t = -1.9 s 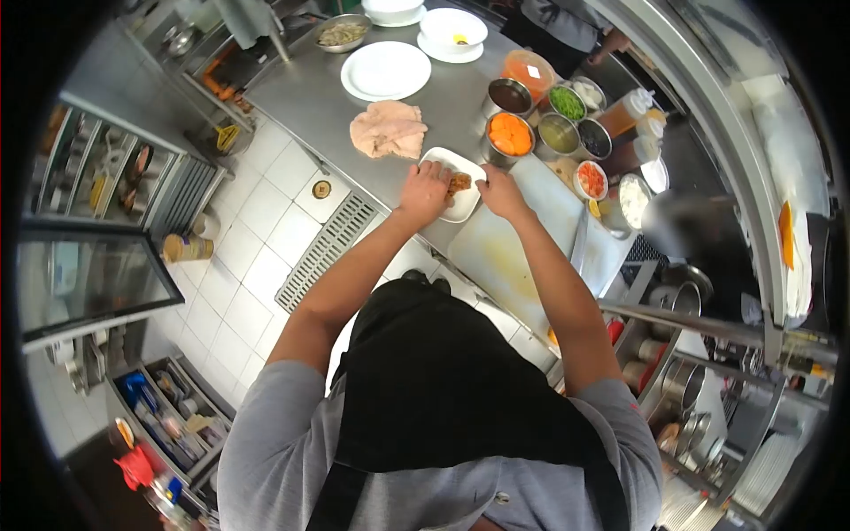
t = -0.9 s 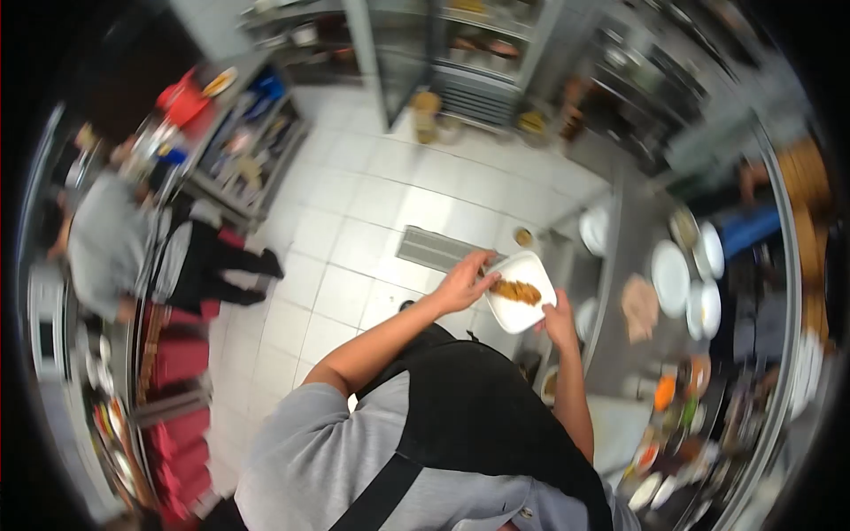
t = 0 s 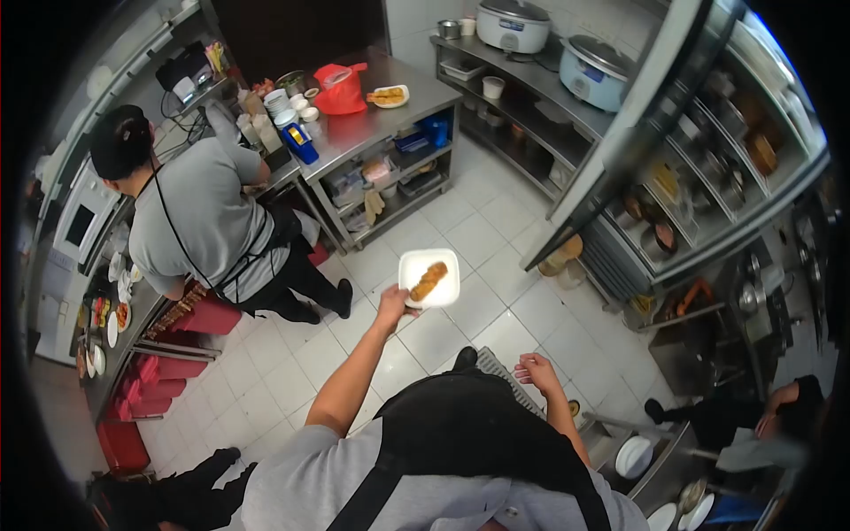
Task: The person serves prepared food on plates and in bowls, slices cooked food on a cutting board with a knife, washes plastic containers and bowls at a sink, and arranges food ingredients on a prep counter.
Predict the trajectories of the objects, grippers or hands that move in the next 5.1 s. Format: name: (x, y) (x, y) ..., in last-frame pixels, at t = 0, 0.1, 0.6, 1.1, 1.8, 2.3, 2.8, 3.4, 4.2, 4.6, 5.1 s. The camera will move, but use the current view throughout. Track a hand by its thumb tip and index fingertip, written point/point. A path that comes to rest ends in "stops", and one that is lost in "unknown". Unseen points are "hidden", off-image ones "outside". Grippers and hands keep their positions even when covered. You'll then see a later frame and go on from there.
white square dish: (429, 277) (401, 219) (355, 120) (360, 114) (378, 110) (378, 110) hidden hidden hidden hidden hidden
piece of golden fried food: (428, 280) (402, 208) (357, 99) (371, 98) (382, 100) (390, 103) hidden hidden hidden hidden hidden
glass refrigerator door: (637, 139) (637, 139) (637, 139) (637, 139) (637, 139) (637, 139) (727, 162) (736, 202) (731, 177) (737, 184) (737, 184)
pink cleaning cloth: outside outside outside outside outside outside outside outside outside outside (716, 485)
left hand: (407, 290)/(414, 290) (386, 244)/(393, 243) (348, 145)/(350, 147) (358, 146)/(354, 151) (531, 270)/(523, 252) (557, 259)/(556, 242) (709, 165)/(716, 164) (793, 221)/(784, 210) (787, 202)/(781, 186) (754, 325)/(759, 308) (763, 329)/(768, 313)
right hand: (522, 359)/(520, 358) (518, 333)/(517, 333) (496, 280)/(498, 281) (495, 348)/(496, 353) (444, 451)/(441, 456) (497, 447)/(503, 443) (435, 382)/(434, 385) (527, 438)/(524, 438) outside (622, 529)/outside (712, 405)/(710, 408)

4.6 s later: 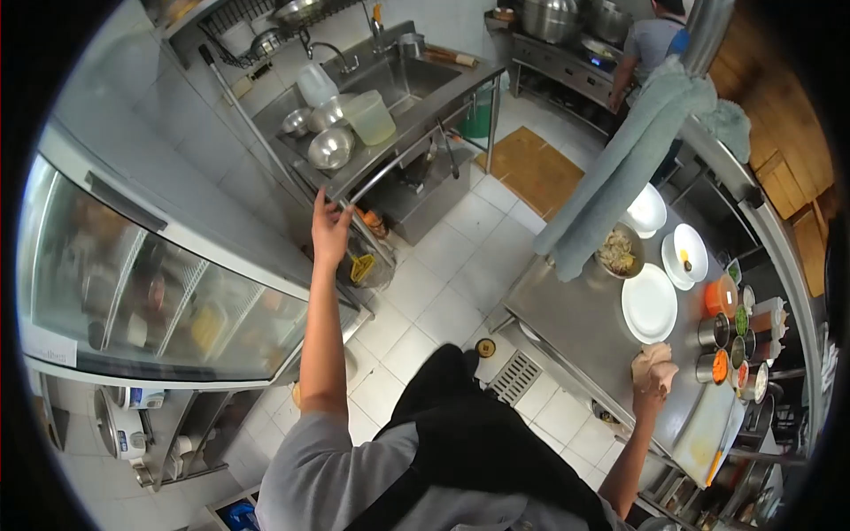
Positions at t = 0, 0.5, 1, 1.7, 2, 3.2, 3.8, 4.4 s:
pink cleaning cloth: (653, 368) (629, 315) hidden hidden hidden hidden hidden hidden
round translucent plastic jar: (369, 118) (368, 116) (373, 103) (390, 73) (390, 70) (392, 74) (388, 79) (392, 86)
yellow jar lid: hidden hidden hidden hidden hidden outside outside (373, 64)
left hand: (348, 206)/(323, 189) (373, 119)/(351, 108) (371, 111)/(358, 109) (395, 73)/(384, 70) (394, 70)/(385, 67) (289, 34)/(285, 33) outside/(175, 6) (368, 63)/(362, 64)
right hand: (637, 385)/(652, 373) (483, 281)/(488, 274) (436, 155)/(440, 152) (394, 48)/(390, 37) (401, 62)/(400, 61) (392, 71)/(392, 69) stops

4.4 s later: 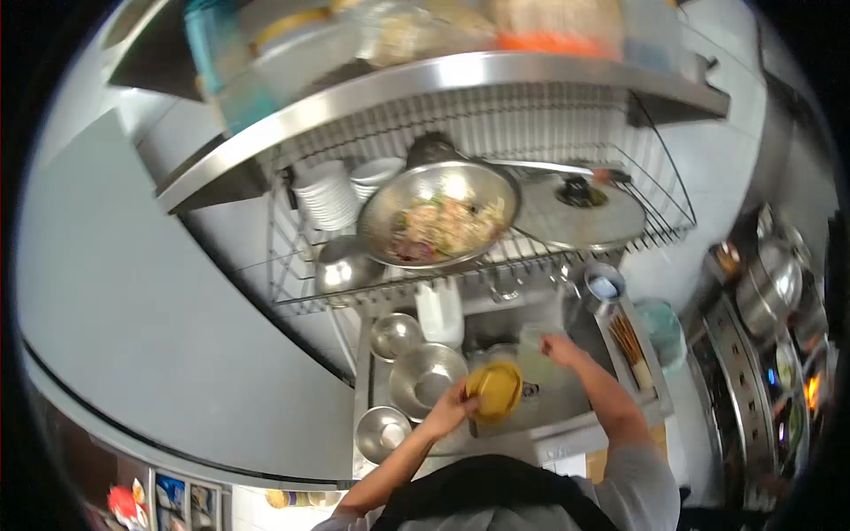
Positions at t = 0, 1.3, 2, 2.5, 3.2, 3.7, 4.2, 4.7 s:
round translucent plastic jar: (538, 352) (533, 369) (531, 351) (535, 350) (569, 343) (573, 363) (545, 384) (465, 268)
yellow jar lid: (494, 392) (564, 320) (486, 339) (491, 375) (527, 352) (498, 338) (409, 362) (138, 177)
left hand: (483, 395)/(483, 376) (570, 320)/(566, 314) (482, 340)/(481, 327) (483, 376)/(480, 363) (523, 349)/(521, 346) (492, 361)/(501, 343) (386, 391)/(394, 372) (129, 217)/(122, 191)
right hand: (545, 346)/(548, 344) (536, 372)/(538, 369) (536, 348)/(536, 345) (544, 343)/(547, 340) (584, 321)/(569, 323) (586, 364)/(570, 357) (568, 382)/(547, 379) (512, 300)/(480, 299)

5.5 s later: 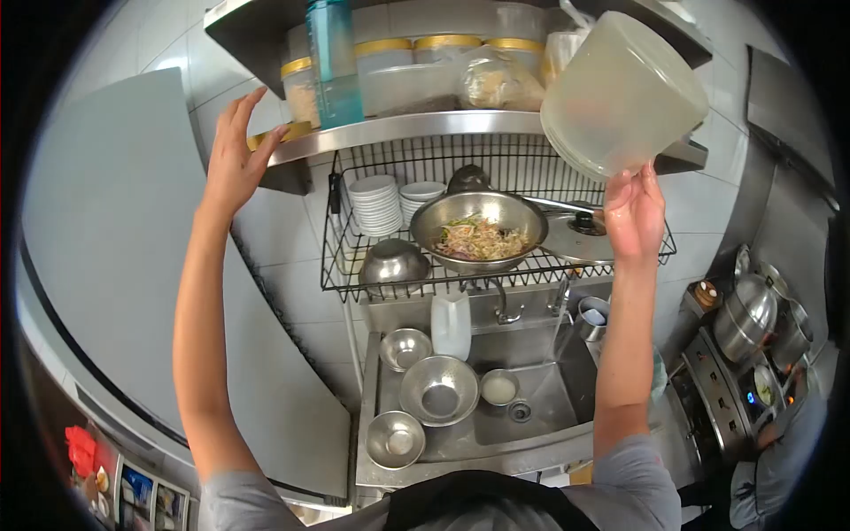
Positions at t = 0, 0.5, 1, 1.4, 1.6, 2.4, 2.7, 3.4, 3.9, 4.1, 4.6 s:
round translucent plastic jar: (622, 100) (620, 293) (606, 366) (594, 370) (577, 318) (406, 60) (420, 58) (432, 86) hidden hidden hidden
yellow jar lid: (280, 134) (280, 134) (280, 134) (280, 134) (280, 134) (342, 8) outside hidden hidden hidden hidden
clear rectangular plastic tub: (409, 89) (424, 86) (450, 4) (471, 19) (471, 19) (471, 19) (471, 19) hidden hidden hidden hidden
left hand: (284, 124)/(270, 89) (438, 77)/(384, 64) outside (436, 24)/(410, 7) (298, 102)/(271, 89) (322, 9)/outside (410, 2)/outside (460, 30)/outside (429, 457)/(431, 463) (441, 522)/(429, 516) outside
right hand: (650, 165)/(639, 144) (651, 310)/(636, 300) (637, 365)/(619, 358) (623, 364)/(606, 355) (616, 292)/(595, 280) (445, 86)/(431, 89) (476, 97)/(467, 99) (514, 106)/(522, 88) (559, 391)/(552, 391) (556, 349)/(547, 351) (557, 320)/(550, 319)

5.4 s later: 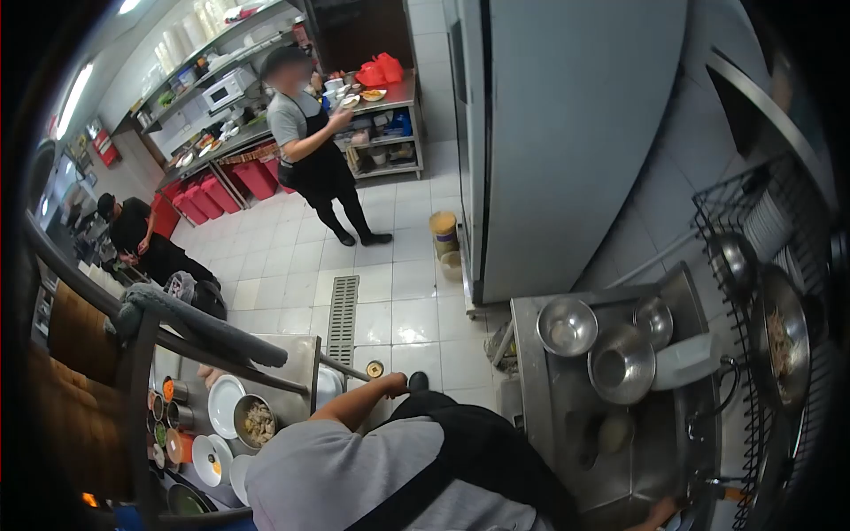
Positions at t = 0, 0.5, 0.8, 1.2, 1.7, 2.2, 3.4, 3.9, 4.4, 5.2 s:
pink cleaning cloth: (210, 376) (210, 376) (210, 376) (210, 376) (210, 376) (210, 376) (210, 376) (210, 375) (194, 372) (167, 376)
grey-green towel: (197, 324) (197, 324) (197, 324) (197, 324) (204, 322) (209, 303) (210, 371) (247, 372) (177, 332) (168, 340)
left hand: (410, 391)/(399, 394) (406, 345)/(399, 348) (377, 335)/(373, 338) (340, 330)/(337, 330) (246, 313)/(235, 313) (275, 256)/(267, 253) (236, 322)/(237, 324) (256, 351)/(257, 355) (212, 368)/(210, 373) (194, 371)/(197, 382)
right hand: (678, 492)/(676, 492) (487, 363)/(495, 365) (315, 312)/(311, 301) (254, 326)/(252, 324) (289, 271)/(287, 272) (150, 173)/(145, 196) (225, 302)/(223, 316) (218, 370)/(210, 378) (192, 360)/(190, 366) (164, 361)/(163, 364)

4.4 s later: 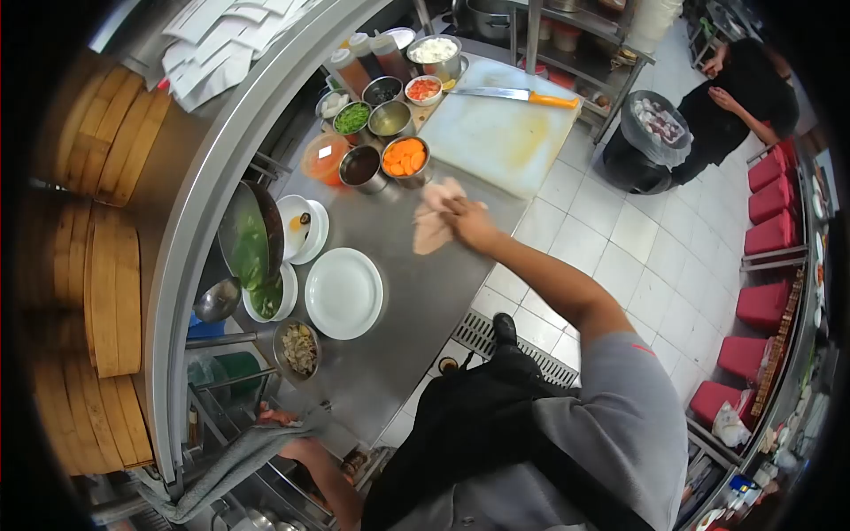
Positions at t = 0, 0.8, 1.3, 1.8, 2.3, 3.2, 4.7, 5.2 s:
pink cleaning cloth: (437, 215) (468, 128) (538, 104) (551, 165) (496, 148) (503, 148) stops
grey-green towel: (232, 467) (239, 435) (232, 459) (251, 480) (249, 473) hidden hidden (252, 472)
left hand: (262, 427)/(266, 413) (260, 399)/(256, 388) (258, 410)/(258, 404) (295, 460)/(295, 448) (304, 456)/(307, 450) (525, 255)/(524, 260) (619, 172)/(615, 180) (632, 186)/(628, 197)
right hand: (450, 225)/(443, 216) (484, 136)/(480, 132) (560, 95)/(546, 92) (547, 150)/(540, 159) (520, 163)/(503, 157) (735, 59)/(731, 57) unknown

